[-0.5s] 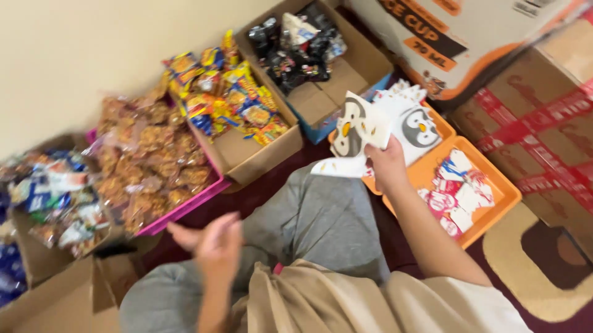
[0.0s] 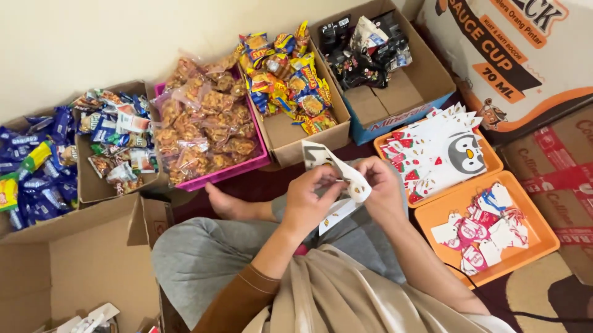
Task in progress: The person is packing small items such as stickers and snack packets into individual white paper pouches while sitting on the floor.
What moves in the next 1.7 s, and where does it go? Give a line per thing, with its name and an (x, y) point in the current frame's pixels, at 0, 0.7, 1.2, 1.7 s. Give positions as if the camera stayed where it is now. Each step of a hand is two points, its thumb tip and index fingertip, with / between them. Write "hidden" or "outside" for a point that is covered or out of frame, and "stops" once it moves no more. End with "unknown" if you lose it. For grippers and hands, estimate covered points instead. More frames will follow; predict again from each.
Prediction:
white penguin paper pouch: (339, 180) (335, 200) (338, 195) (341, 191)
left hand: (346, 184)/(340, 174) (342, 199)/(325, 184) (317, 185)/(314, 178) (321, 188)/(316, 182)
right hand: (344, 182)/(361, 175) (325, 200)/(345, 191) (349, 200)/(351, 190) (362, 171)/(354, 166)

